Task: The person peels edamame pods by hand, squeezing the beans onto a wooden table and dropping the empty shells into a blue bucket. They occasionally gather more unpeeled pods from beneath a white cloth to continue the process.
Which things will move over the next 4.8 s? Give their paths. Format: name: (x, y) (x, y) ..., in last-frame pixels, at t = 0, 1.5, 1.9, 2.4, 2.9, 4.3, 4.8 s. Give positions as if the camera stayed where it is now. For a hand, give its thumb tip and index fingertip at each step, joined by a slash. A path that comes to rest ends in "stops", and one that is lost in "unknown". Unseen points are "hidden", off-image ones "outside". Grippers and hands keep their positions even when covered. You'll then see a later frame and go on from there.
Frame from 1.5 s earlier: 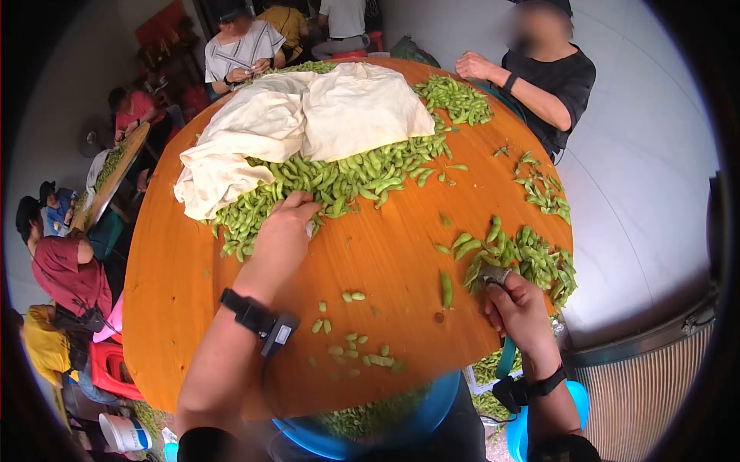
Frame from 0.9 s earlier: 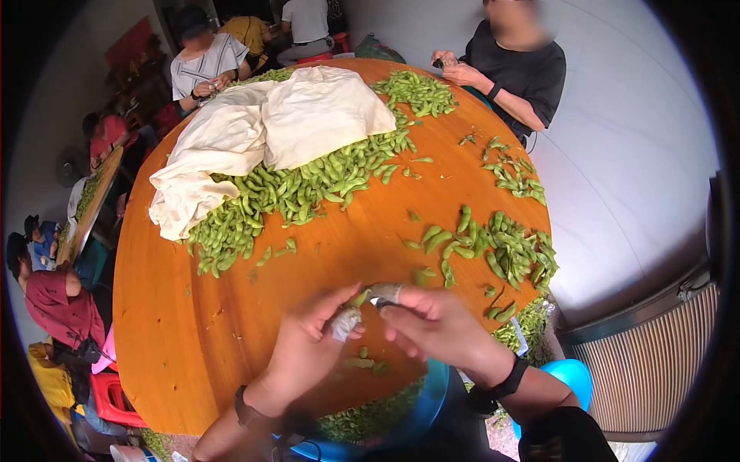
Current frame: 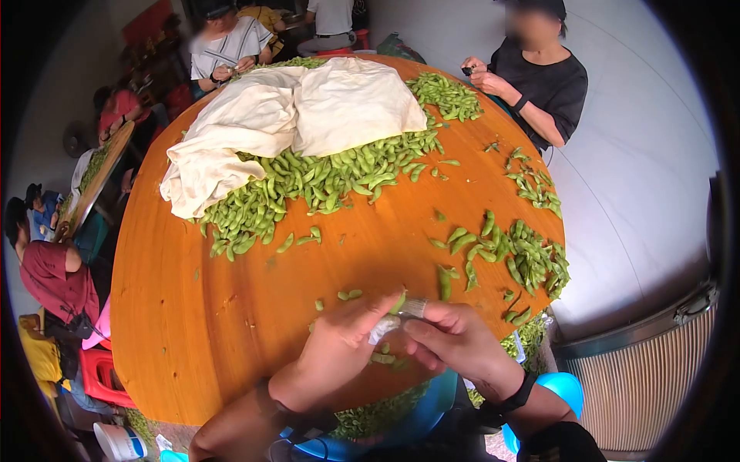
small peeling blade with teal strap: (408, 318) (407, 317) (401, 317) (401, 325) (406, 325) (393, 286) (393, 287)
green edamame pod: (397, 304) (398, 304) (391, 303) (385, 311) (382, 331) hidden hidden
left hand: (379, 322)/(399, 291) (379, 325)/(394, 304) (379, 319)/(384, 303) (365, 334)/(371, 310) (370, 346)/(377, 315) (376, 277)/(373, 268) (363, 295)/(384, 270)
right hand: (408, 325)/(397, 331) (408, 322)/(397, 329) (401, 326)/(393, 331) (405, 338)/(393, 328) (401, 337)/(398, 335) (395, 297)/(387, 295) (395, 296)/(384, 293)

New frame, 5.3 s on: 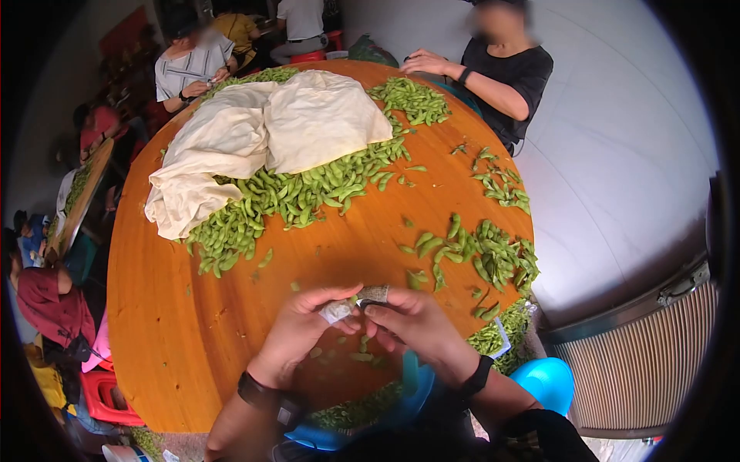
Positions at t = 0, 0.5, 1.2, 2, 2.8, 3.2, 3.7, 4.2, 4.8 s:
small peeling blade with teal strap: (368, 304) (370, 308) (380, 316) (385, 302) (354, 312) (353, 317) (358, 333) (381, 313) (386, 312)
green edamame pod: (353, 301) (359, 307) (359, 315) hidden hidden hidden hidden hidden hidden
green edamame pod: hidden hidden hidden (312, 278) (336, 303) (342, 311) (342, 324) (365, 313) (382, 307)
left hand: (345, 308)/(357, 286) (353, 309)/(357, 296) (352, 326)/(351, 307) (302, 291)/(307, 272) (328, 321)/(341, 288) (330, 326)/(347, 298) (343, 329)/(342, 315) (318, 336)/(330, 322) (331, 312)/(336, 301)
right hand: (369, 308)/(359, 310) (369, 308)/(361, 309) (374, 322)/(363, 315) (388, 312)/(377, 300) (357, 321)/(348, 322) (357, 322)/(346, 327) (352, 322)/(343, 327) (380, 319)/(370, 318) (392, 321)/(381, 305)

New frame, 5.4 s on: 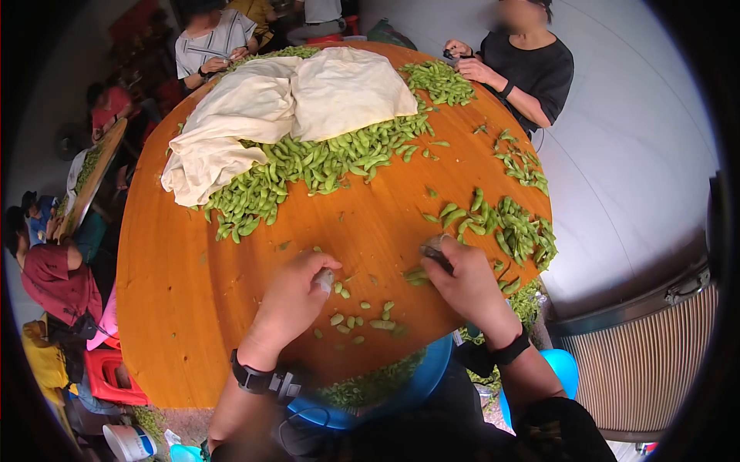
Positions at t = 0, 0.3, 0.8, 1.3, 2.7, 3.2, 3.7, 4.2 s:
small peeling blade with teal strap: (432, 253) (363, 276) (358, 277) (449, 247) hidden hidden hidden hidden
handful of edamame pods: hidden hidden hidden hidden hidden (340, 152) (299, 194) (319, 224)
left hand: (326, 279)/(336, 267) (295, 278)/(301, 268) (313, 267)/(317, 255) (279, 250)/(281, 240) (400, 164)/(401, 157) (365, 149)/(373, 120) (357, 231)/(362, 204) (387, 199)/(394, 194)
right hand: (422, 265)/(427, 256) (382, 295)/(374, 282) (368, 296)/(371, 288) (451, 258)/(457, 252) (488, 362)/(486, 352) (479, 360)/(477, 350) (476, 366)/(473, 358) (492, 354)/(484, 338)

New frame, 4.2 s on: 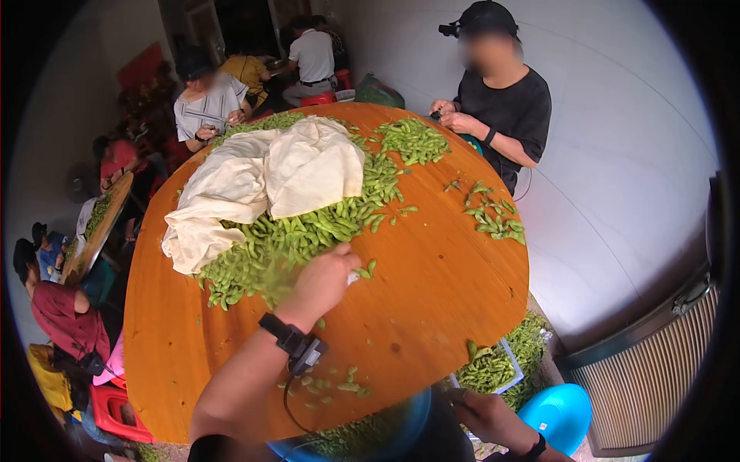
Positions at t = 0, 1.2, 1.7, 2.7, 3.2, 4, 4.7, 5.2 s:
small peeling blade with teal strap: hidden (362, 349) (360, 345) (353, 338) (352, 337) (359, 343) (347, 346) (353, 340)
green edamame pod: hidden (352, 341) (350, 338) (343, 331) (340, 334) (330, 334) (340, 339) (343, 335)
left hand: (349, 273)/(356, 267) (343, 355)/(354, 329) (334, 352)/(353, 328) (341, 348)/(341, 323) (320, 333)/(332, 321) (321, 330)/(330, 320) (334, 351)/(340, 318) (337, 348)/(349, 326)
right hand: (455, 412)/(447, 397) (362, 357)/(360, 371) (361, 348)/(356, 358) (351, 343)/(345, 348) (353, 340)/(344, 342) (359, 353)/(353, 350) (348, 354)/(345, 357) (355, 343)/(349, 350)

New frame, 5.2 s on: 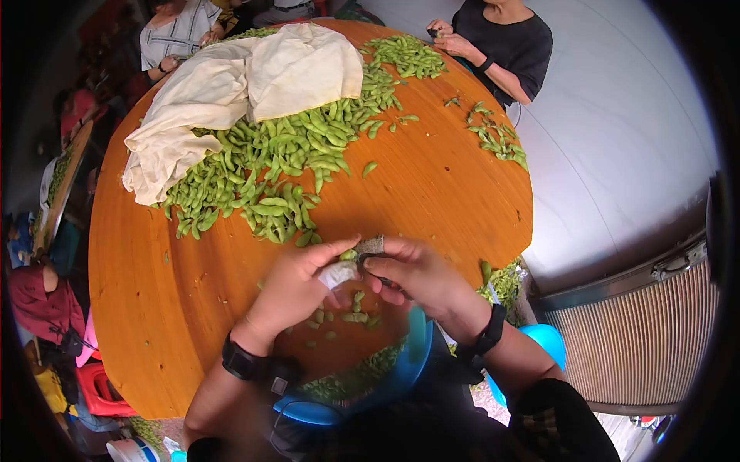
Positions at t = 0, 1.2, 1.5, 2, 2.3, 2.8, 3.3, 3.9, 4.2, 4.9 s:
small peeling blade with teal strap: (367, 258) (420, 222) (449, 216) (365, 256) (364, 261) (353, 259) (362, 266) (359, 267) (363, 270) (360, 276)
green edamame pod: (349, 254) (391, 226) (424, 233) stops
green edamame pod: hidden hidden (302, 232) (333, 245) (338, 265) (331, 256) (346, 259) (346, 263) (344, 269) (343, 273)
left hand: (344, 270)/(358, 242) (315, 311)/(329, 297) (304, 254)/(308, 238) (335, 257)/(345, 240) (329, 262)/(335, 246) (333, 268)/(341, 234) (343, 268)/(346, 241) (335, 270)/(347, 251) (328, 275)/(345, 257) (333, 276)/(339, 261)
right hand: (368, 261)/(361, 271) (422, 226)/(406, 221) (455, 224)/(441, 223) (369, 266)/(358, 253) (365, 275)/(355, 261) (358, 268)/(349, 272) (363, 273)/(351, 277) (363, 270)/(350, 275) (372, 268)/(357, 269) (364, 283)/(354, 286)

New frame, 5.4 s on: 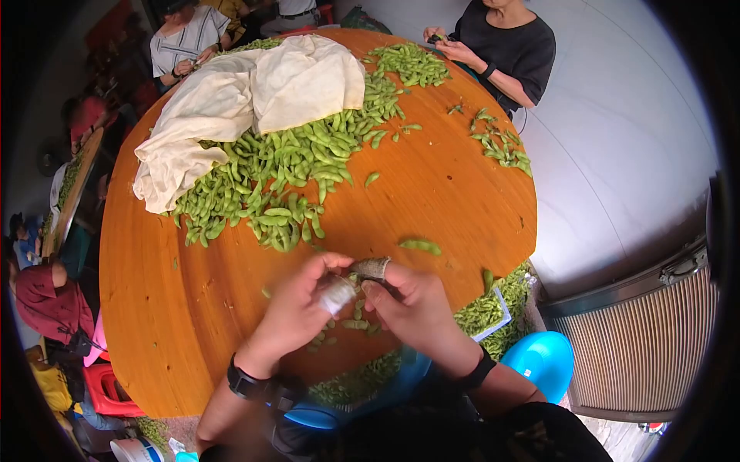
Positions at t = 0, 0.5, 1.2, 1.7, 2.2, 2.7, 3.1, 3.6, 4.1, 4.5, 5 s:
small peeling blade with teal strap: (370, 280) (365, 295) (436, 258) (379, 274) (367, 284) (366, 281) (372, 281) (369, 299) (422, 261) (421, 259) (376, 272)
green edamame pod: (353, 280) (349, 289) (420, 255) (426, 247) stops
green edamame pod: hidden hidden hidden (356, 269) (356, 277) (352, 277) (362, 282) (357, 291) (410, 258) stops
left hand: (346, 290)/(349, 270) (345, 296)/(346, 280) (301, 282)/(314, 262) (334, 295)/(356, 258) (343, 295)/(357, 258) (339, 297)/(358, 262) (353, 284)/(355, 270) (351, 304)/(344, 281) (334, 282)/(328, 274) (319, 243)/(319, 236) (343, 280)/(360, 257)
right hand: (368, 287)/(356, 280) (363, 303)/(355, 295) (433, 267)/(432, 260) (382, 286)/(374, 282) (367, 292)/(365, 306) (370, 279)/(364, 291) (373, 289)/(364, 292) (368, 308)/(361, 310) (422, 271)/(413, 258) (424, 268)/(416, 252) (378, 281)/(369, 288)

